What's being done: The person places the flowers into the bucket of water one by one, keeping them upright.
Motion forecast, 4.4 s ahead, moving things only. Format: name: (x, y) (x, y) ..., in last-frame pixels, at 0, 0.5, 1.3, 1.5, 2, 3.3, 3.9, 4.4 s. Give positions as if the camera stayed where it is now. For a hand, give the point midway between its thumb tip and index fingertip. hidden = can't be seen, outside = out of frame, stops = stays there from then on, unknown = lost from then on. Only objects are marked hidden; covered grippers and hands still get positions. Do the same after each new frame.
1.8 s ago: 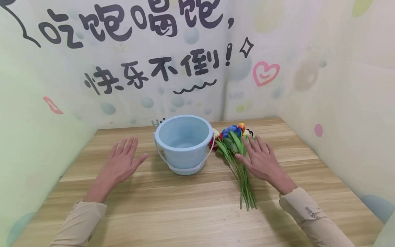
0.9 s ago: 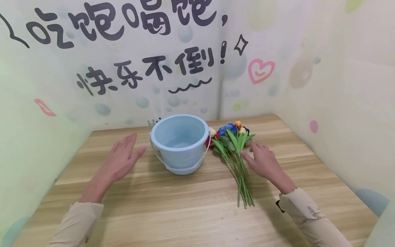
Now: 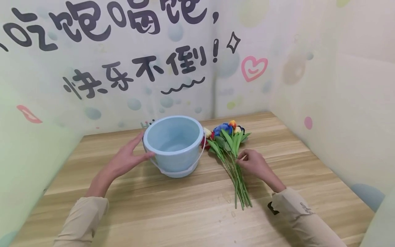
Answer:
red and yellow tulip: (237, 158) (237, 159) (239, 157) (240, 156) (240, 142) (224, 114) (219, 107) (213, 107)
right hand: (236, 161) (236, 161) (239, 158) (240, 157) (240, 145) (223, 117) (217, 108) (212, 107)

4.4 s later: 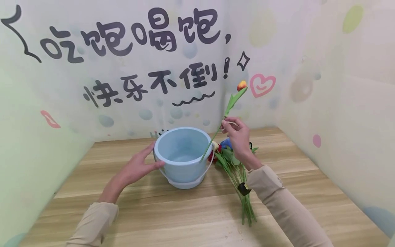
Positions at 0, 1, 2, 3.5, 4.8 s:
red and yellow tulip: (223, 121) (213, 123) (204, 129) (199, 139) (196, 141)
right hand: (222, 121) (212, 125) (202, 133) (198, 140) (231, 132)

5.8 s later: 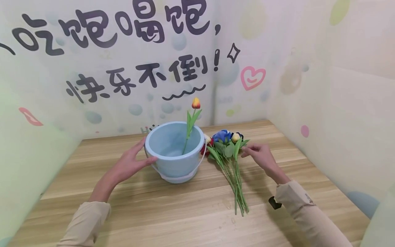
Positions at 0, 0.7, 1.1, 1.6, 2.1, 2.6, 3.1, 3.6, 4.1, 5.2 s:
pale yellow tulip: (236, 167) (236, 167) (236, 167) (236, 167) (236, 165) (236, 164) (240, 162) (245, 154) (250, 148) (238, 132)
right hand: (242, 149) (238, 160) (237, 162) (237, 165) (236, 165) (236, 165) (239, 161) (245, 152) (249, 146) (237, 132)

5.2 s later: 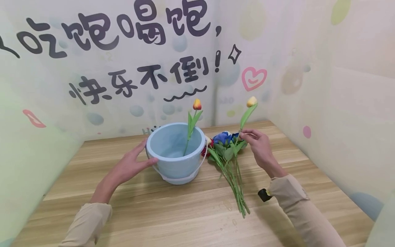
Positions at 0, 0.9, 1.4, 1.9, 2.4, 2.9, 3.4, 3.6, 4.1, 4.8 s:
pale yellow tulip: (239, 134) (223, 118) (217, 114) (213, 115) (205, 121) (200, 126) (198, 128) stops
right hand: (238, 134) (222, 119) (218, 112) (214, 113) (206, 119) (200, 124) (199, 126) stops

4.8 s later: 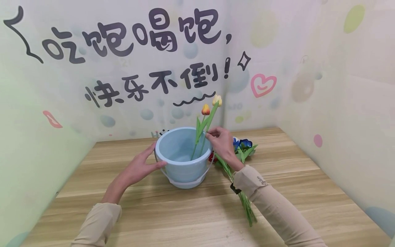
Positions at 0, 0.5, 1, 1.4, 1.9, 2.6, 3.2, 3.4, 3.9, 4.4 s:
right hand: (206, 134) (209, 133) (223, 132) (238, 136) (249, 144) (251, 157) (247, 166) (246, 169) stops

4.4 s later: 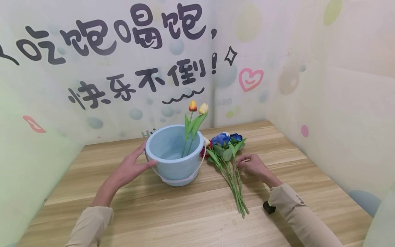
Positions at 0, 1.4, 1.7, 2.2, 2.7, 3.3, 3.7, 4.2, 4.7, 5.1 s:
white tulip: (236, 163) (239, 159) (241, 157) (242, 150) (242, 143) (237, 134) (231, 129) (224, 124) (220, 121) (217, 121)
right hand: (236, 165) (239, 160) (241, 156) (242, 149) (241, 143) (237, 135) (230, 130) (223, 125) (220, 121) (217, 121)

